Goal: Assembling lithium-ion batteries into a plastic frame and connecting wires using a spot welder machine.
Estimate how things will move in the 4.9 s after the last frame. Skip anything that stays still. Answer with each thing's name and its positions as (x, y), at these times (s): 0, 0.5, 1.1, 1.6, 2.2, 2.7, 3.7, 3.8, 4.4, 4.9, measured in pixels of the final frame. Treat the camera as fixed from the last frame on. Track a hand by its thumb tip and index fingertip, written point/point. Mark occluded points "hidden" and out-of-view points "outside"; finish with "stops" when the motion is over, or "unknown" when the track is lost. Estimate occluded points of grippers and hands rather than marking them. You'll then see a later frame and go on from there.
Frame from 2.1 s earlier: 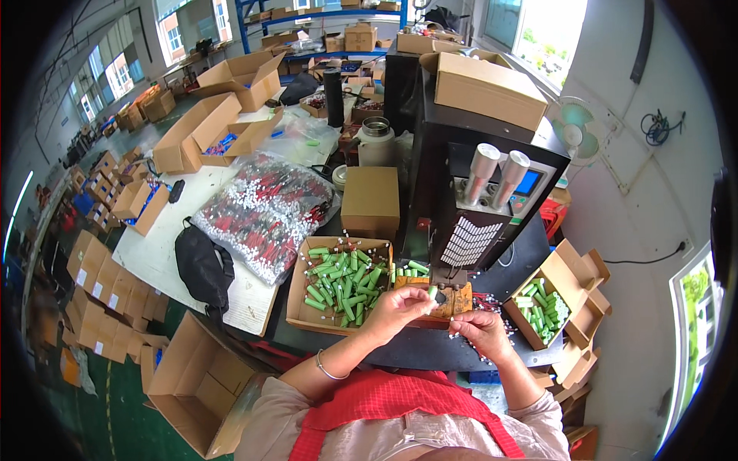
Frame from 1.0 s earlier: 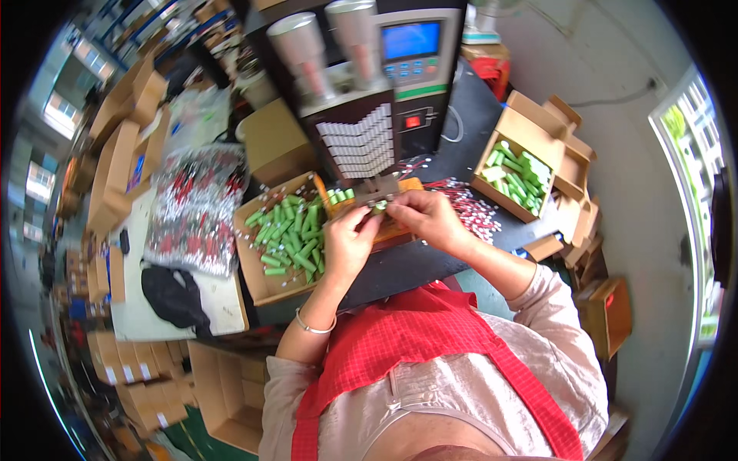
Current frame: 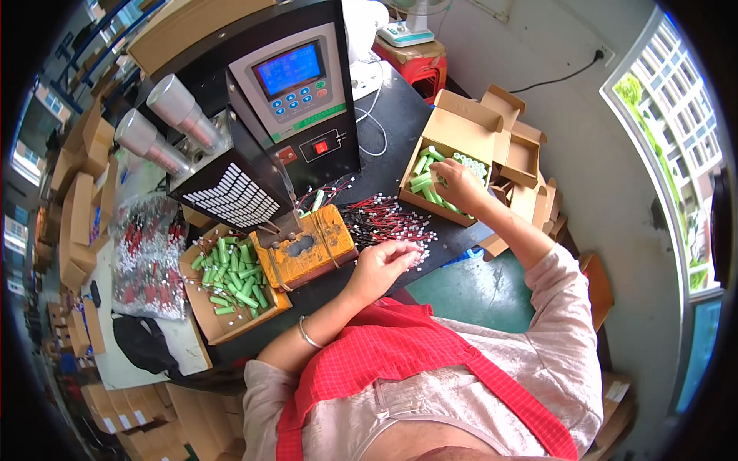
bunch of green batteries: (438, 180) (413, 266) (403, 251) (409, 282) (386, 309) (374, 310) (297, 253) (296, 253) (289, 257) (276, 261)
red and black connector wire: hidden hidden hidden hidden hidden (376, 213) (326, 243) (325, 243) (320, 242) (322, 259)
left hand: (412, 254)/(417, 249) (424, 237)/(434, 236) (398, 222)/(409, 218) (416, 273)/(419, 253) (401, 300)/(409, 299) (390, 319)/(396, 311) (306, 249)/(299, 241) (306, 249)/(299, 241) (300, 254)/(293, 242) (292, 265)/(286, 249)
right hand: (440, 185)/(433, 171) (428, 204)/(422, 190) (425, 203)/(420, 190) (402, 300)/(386, 261) (400, 222)/(396, 216) (383, 215)/(382, 211) (323, 237)/(326, 242) (322, 237)/(325, 241) (321, 238)/(323, 247) (327, 264)/(327, 267)

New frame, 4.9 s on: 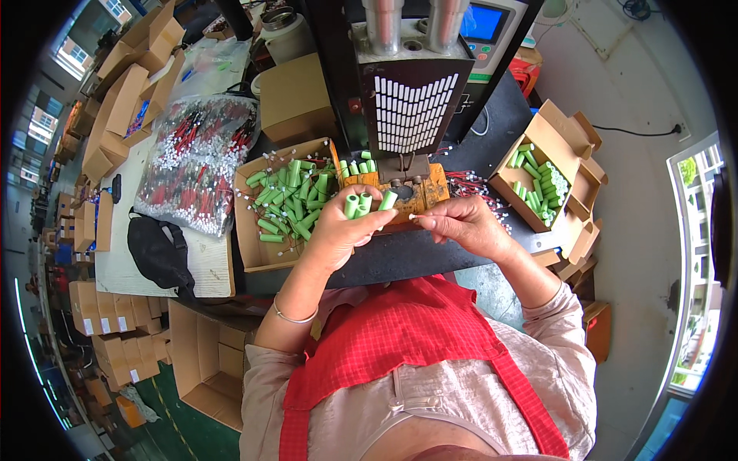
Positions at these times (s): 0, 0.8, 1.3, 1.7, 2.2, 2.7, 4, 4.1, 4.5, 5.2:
bunch of green batteries: (367, 204) (381, 191) (253, 207) (380, 271) (399, 281) (398, 268) (387, 225) (383, 216) (390, 195) (369, 213)
red and black connector wire: (420, 218) (413, 192) hidden hidden hidden hidden hidden hidden hidden hidden
red and black connector wire: hidden hidden hidden hidden (481, 196) (494, 175) (424, 234) (427, 224) (424, 208) (428, 223)
left hand: (387, 214)/(381, 195) (395, 197)/(388, 191) (280, 202)/(270, 185) (391, 278)/(394, 263) (413, 288)/(416, 275) (412, 263)/(416, 255) (412, 226)/(409, 213) (407, 221)/(402, 206) (405, 200)/(400, 189) (391, 228)/(392, 203)
right hand: (426, 224)/(419, 226) (415, 195)/(413, 200) (479, 182)/(472, 175) (492, 195)/(489, 189) (481, 213)/(482, 210) (503, 193)/(498, 182) (425, 241)/(421, 240) (428, 227)/(425, 227) (420, 200)/(416, 209) (430, 227)/(425, 231)

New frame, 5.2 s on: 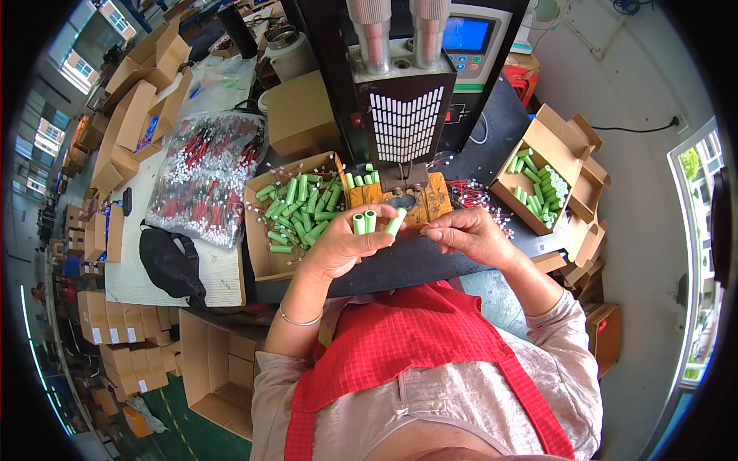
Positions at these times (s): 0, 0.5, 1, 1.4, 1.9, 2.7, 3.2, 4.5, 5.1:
bunch of green batteries: (372, 222) (387, 209) (307, 209) (318, 233) (399, 228) (394, 207) (378, 215) (304, 213) (338, 217)
red and black connector wire: (429, 229) (417, 213) hidden hidden hidden hidden hidden hidden hidden
red and black connector wire: hidden hidden hidden (491, 201) (451, 254) (427, 211) (430, 222) hidden hidden
left hand: (393, 235)/(394, 212) (401, 210)/(396, 199) (325, 203)/(318, 187) (333, 230)/(330, 215) (423, 231)/(421, 214) (406, 211)/(402, 197) (393, 223)/(392, 202) (317, 210)/(314, 195) (354, 220)/(352, 200)
right hand: (431, 233)/(427, 238) (417, 214)/(415, 222) (476, 196)/(474, 192) (496, 200)/(501, 205) (462, 263)/(462, 256) (420, 202)/(421, 211) (436, 220)/(432, 220) (473, 184)/(471, 184) (487, 197)/(486, 197)

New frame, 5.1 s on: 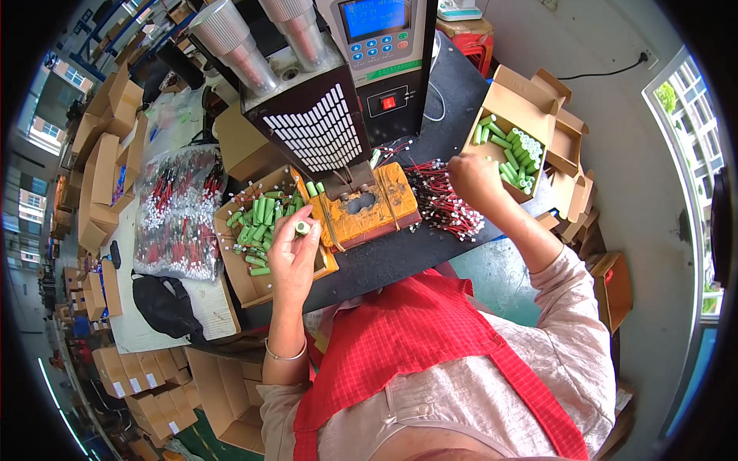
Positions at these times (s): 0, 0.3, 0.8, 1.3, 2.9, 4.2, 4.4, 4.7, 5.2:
bunch of green batteries: (301, 229) (344, 215) (360, 200) (359, 212) (359, 199) hidden hidden hidden hidden
red and black connector wire: (450, 173) (434, 175) (390, 204) (396, 215) (376, 201) hidden hidden hidden hidden
bunch of green batteries: hidden hidden hidden hidden hidden (508, 175) (512, 171) (488, 215) (478, 214)
green cylindrical battery: hidden hidden hidden hidden hidden hidden hidden (506, 189) (501, 239)
left hand: (317, 229)/(311, 209) (354, 221)/(342, 206) (367, 206)/(360, 193) (366, 218)/(361, 210) (356, 209)/(351, 200) (489, 203)/(489, 199) (495, 194)/(499, 197) (492, 185)/(505, 190) (488, 188)/(492, 190)
right hand: (456, 173)/(456, 173) (438, 178)/(437, 176) (394, 208)/(399, 211) (401, 210)/(398, 208) (373, 200)/(373, 208) (521, 188)/(516, 190) (520, 179)/(518, 181) (508, 229)/(499, 220) (514, 170)/(509, 162)

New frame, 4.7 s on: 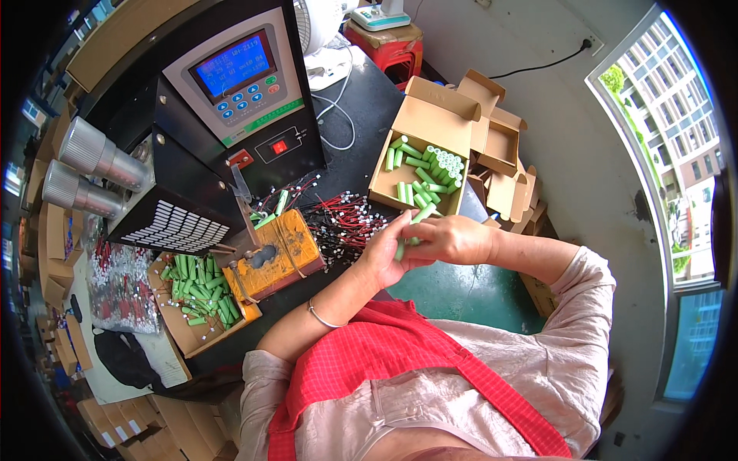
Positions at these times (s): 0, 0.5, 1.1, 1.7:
bunch of green batteries: (404, 245) (394, 244) (395, 318) (359, 314)
green cylindrical battery: (423, 213) (422, 267) hidden hidden
small handful of green batteries: hidden (423, 194) (418, 190) (387, 284)
left hand: (406, 213)/(423, 214) (402, 216)/(409, 216) (407, 330)/(414, 296) (358, 290)/(375, 289)
right hand: (426, 258)/(414, 251) (432, 191)/(426, 183) (421, 203)/(429, 194) (391, 289)/(388, 273)

